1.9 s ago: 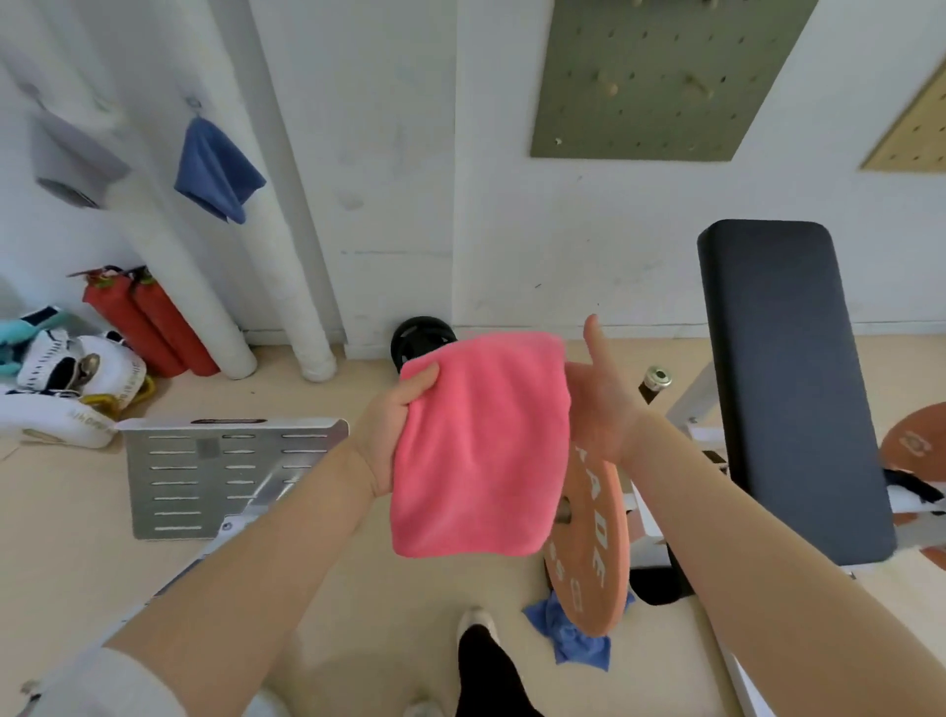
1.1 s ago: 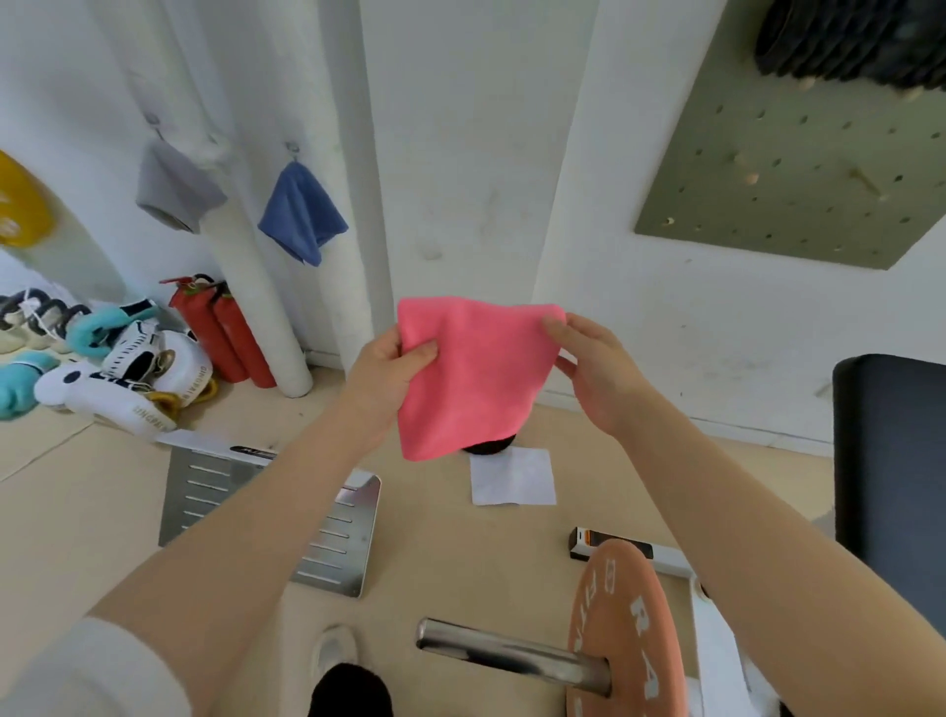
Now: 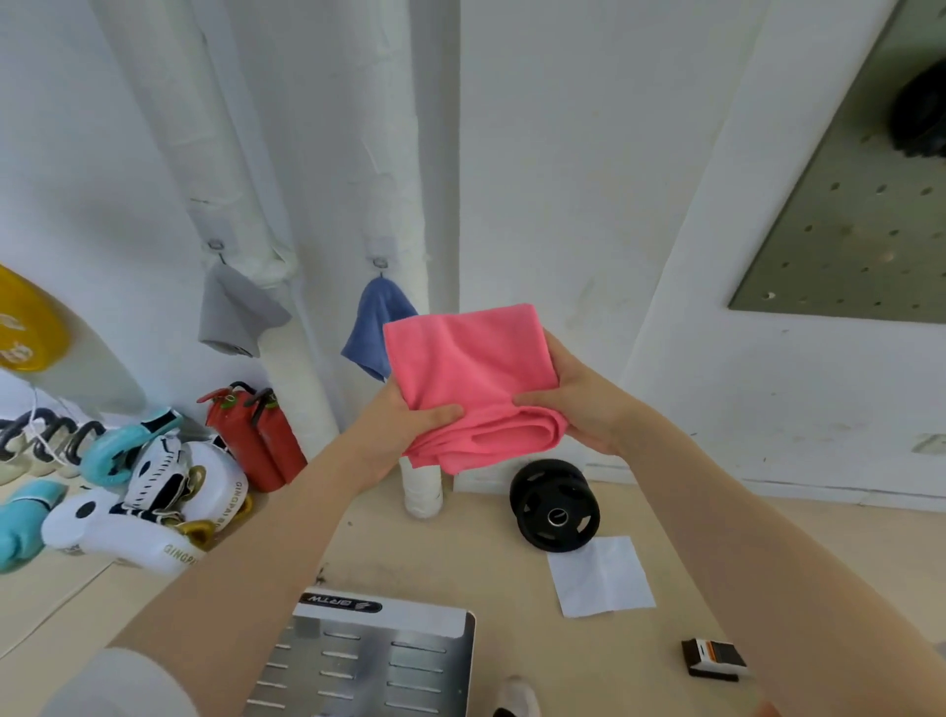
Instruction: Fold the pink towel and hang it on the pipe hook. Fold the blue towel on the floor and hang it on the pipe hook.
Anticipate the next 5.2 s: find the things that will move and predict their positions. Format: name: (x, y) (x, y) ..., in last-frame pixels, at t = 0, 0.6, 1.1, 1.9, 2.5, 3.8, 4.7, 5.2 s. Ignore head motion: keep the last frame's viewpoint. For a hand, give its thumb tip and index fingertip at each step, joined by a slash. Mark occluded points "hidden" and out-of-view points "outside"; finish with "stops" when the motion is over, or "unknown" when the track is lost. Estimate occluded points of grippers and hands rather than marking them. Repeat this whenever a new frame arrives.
pink towel: (473, 384) (431, 236) (420, 181) outside outside hidden hidden hidden
left hand: (469, 403)/(442, 350) (384, 183)/(392, 226) (388, 143)/(400, 102) outside outside (432, 640)/(440, 641) outside outside
right hand: (510, 402)/(504, 328) (441, 181)/(433, 173) (398, 117)/(392, 118) outside outside (583, 611)/(579, 623) outside outside

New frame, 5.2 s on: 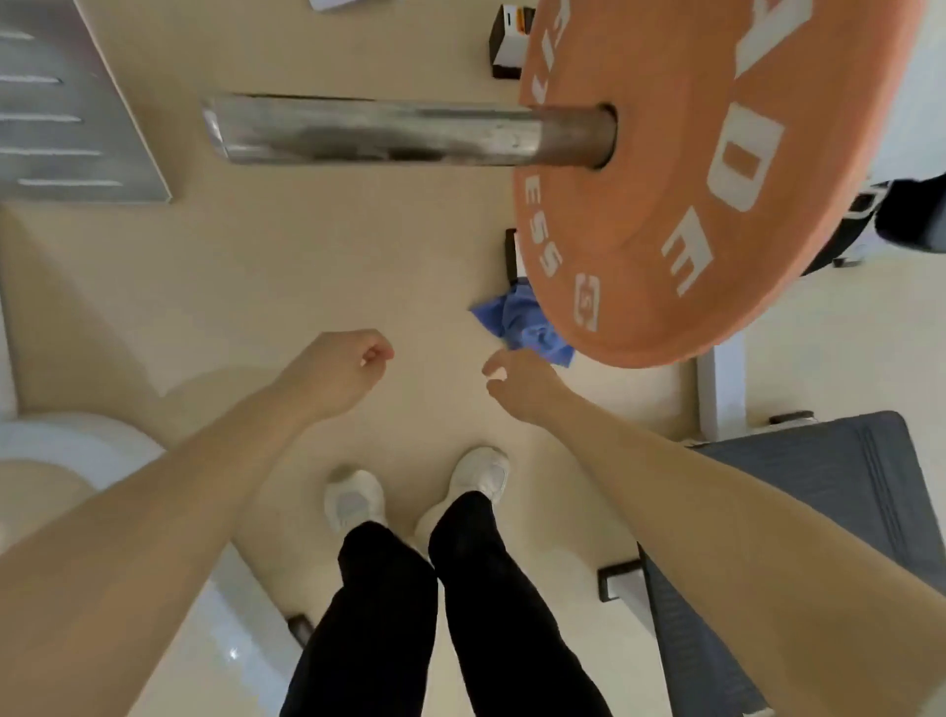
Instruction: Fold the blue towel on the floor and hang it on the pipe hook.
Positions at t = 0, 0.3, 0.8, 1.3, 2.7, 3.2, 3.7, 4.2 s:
blue towel with logo: (522, 324) (522, 324) (503, 316) (426, 272) hidden hidden hidden hidden
left hand: (380, 360)/(391, 357) (414, 329)/(420, 326) (405, 352)/(415, 352) (400, 242)/(355, 251) unknown
right hand: (492, 379)/(485, 369) (506, 343)/(500, 327) (505, 325)/(501, 324) (573, 229)/(546, 226) unknown

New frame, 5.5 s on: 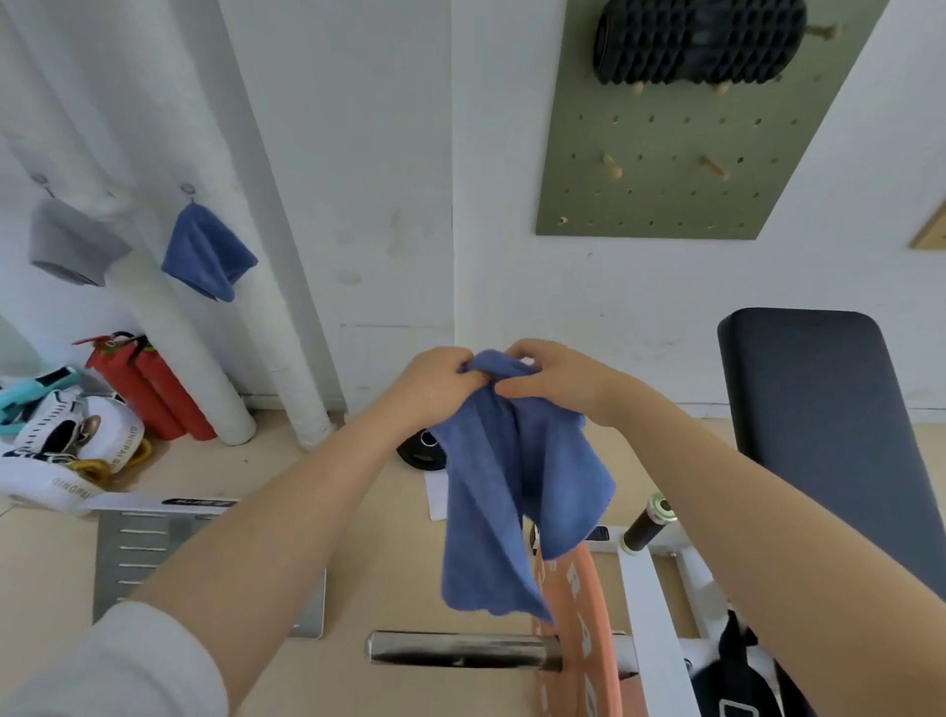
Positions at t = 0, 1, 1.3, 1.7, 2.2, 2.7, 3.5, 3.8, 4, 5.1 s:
blue towel with logo: (514, 473) (393, 480) (351, 416) (309, 417) (256, 409) (160, 444) (101, 464) (119, 461) (151, 446) (182, 469)
left hand: (482, 369)/(467, 388) (402, 363)/(413, 329) (340, 326)/(347, 329) (325, 305)/(335, 307) (270, 305)/(275, 322) (210, 332)/(212, 347) (98, 304)/(97, 319) (99, 314)/(109, 336) (92, 327)/(73, 350) (157, 405)/(133, 413)
right hand: (497, 390)/(494, 381) (402, 362)/(400, 373) (393, 356)/(391, 357) (321, 348)/(314, 333) (262, 322)/(265, 321) (209, 316)/(193, 330) (148, 382)/(167, 402) (133, 414)/(163, 436) (233, 415)/(217, 423) (344, 423)/(344, 413)

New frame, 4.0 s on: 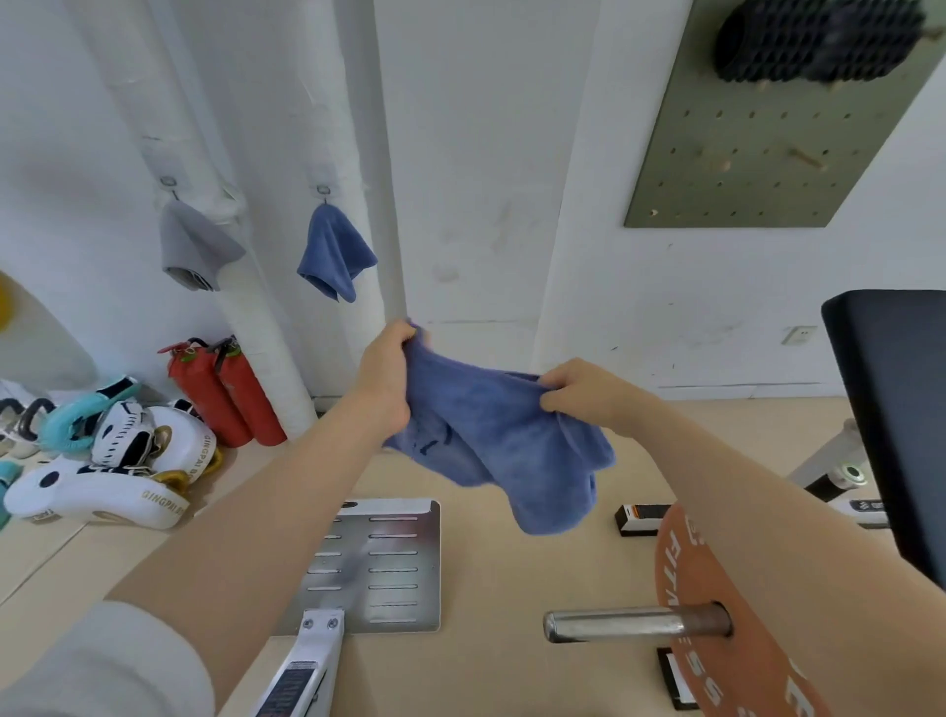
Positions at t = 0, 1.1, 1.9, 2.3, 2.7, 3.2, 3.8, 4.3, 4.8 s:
blue towel with logo: (500, 436) (491, 459) (472, 437) (493, 398) (481, 436) (475, 418) (445, 435) (463, 434) (461, 428)
left hand: (427, 326)/(426, 348) (470, 399)/(452, 408) (408, 332)/(420, 358) (388, 332)/(398, 335) (376, 345)/(385, 353) (350, 337)/(359, 349) (323, 346)/(332, 355) (347, 368)/(357, 379) (459, 331)/(469, 343)
right hand: (550, 404)/(562, 411) (633, 408)/(623, 399) (572, 371)/(565, 372) (616, 336)/(609, 367) (610, 367)/(579, 369) (601, 364)/(541, 352) (541, 392)/(540, 390) (565, 372)/(578, 375) (472, 364)/(462, 351)

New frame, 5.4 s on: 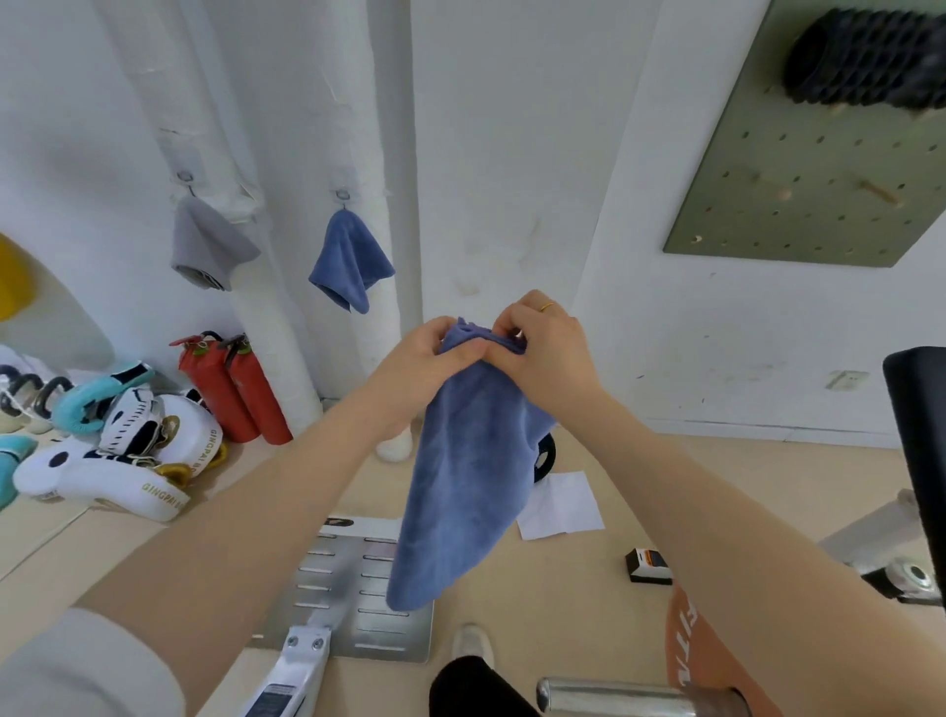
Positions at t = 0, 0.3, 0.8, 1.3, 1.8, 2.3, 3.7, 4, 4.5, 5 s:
blue towel with logo: (469, 458) (467, 349) (436, 278) (466, 231) (475, 262) (454, 232) (348, 94) (277, 115) (155, 90) outside
left hand: (485, 337)/(486, 337) (463, 269)/(481, 280) (400, 212)/(409, 222) (424, 158)/(447, 181) (420, 227)/(444, 253) (409, 206)/(414, 209) (302, 89)/(318, 93) (219, 26)/(244, 39) (135, 7)/outside outside
right hand: (475, 338)/(493, 344) (459, 277)/(477, 283) (481, 236)/(492, 236) (505, 190)/(475, 213) (477, 217)/(464, 223) (483, 192)/(485, 202) (393, 52)/(382, 64) (279, 39)/(281, 48) (145, 3)/(127, 9) outside

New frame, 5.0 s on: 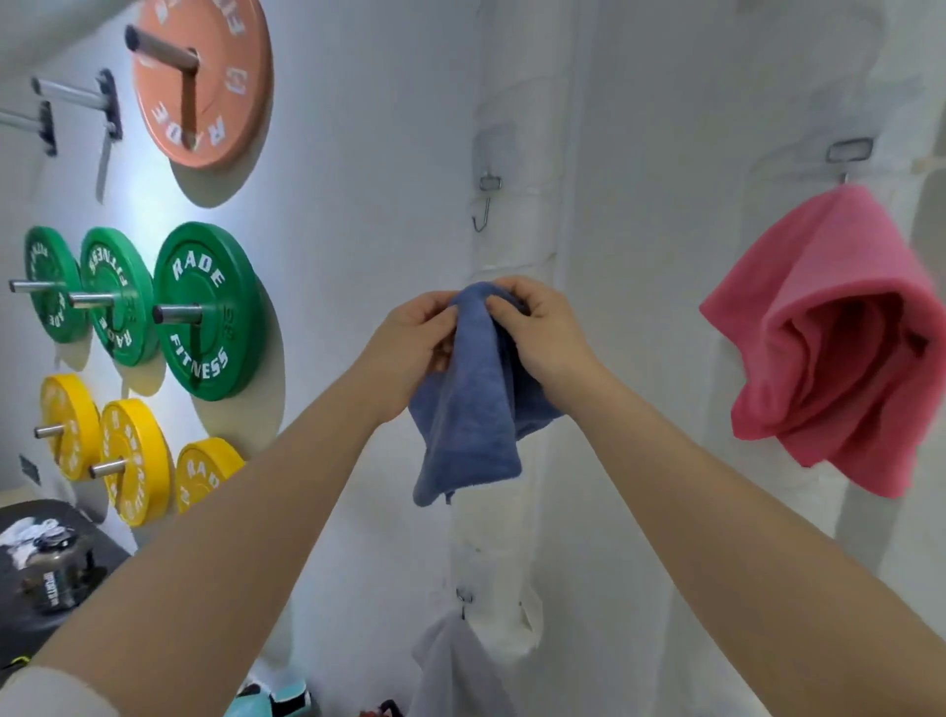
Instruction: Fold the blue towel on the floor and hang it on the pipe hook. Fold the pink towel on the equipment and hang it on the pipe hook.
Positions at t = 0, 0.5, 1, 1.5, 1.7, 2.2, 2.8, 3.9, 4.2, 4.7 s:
blue towel with logo: (476, 396) (494, 289) (471, 302) (471, 302) hidden hidden hidden hidden hidden hidden
left hand: (462, 304)/(482, 302) (462, 208)/(464, 197) (424, 408)/(429, 393) outside outside unknown
right hand: (487, 297)/(472, 296) (504, 193)/(497, 196) (524, 407)/(501, 403) outside outside unknown

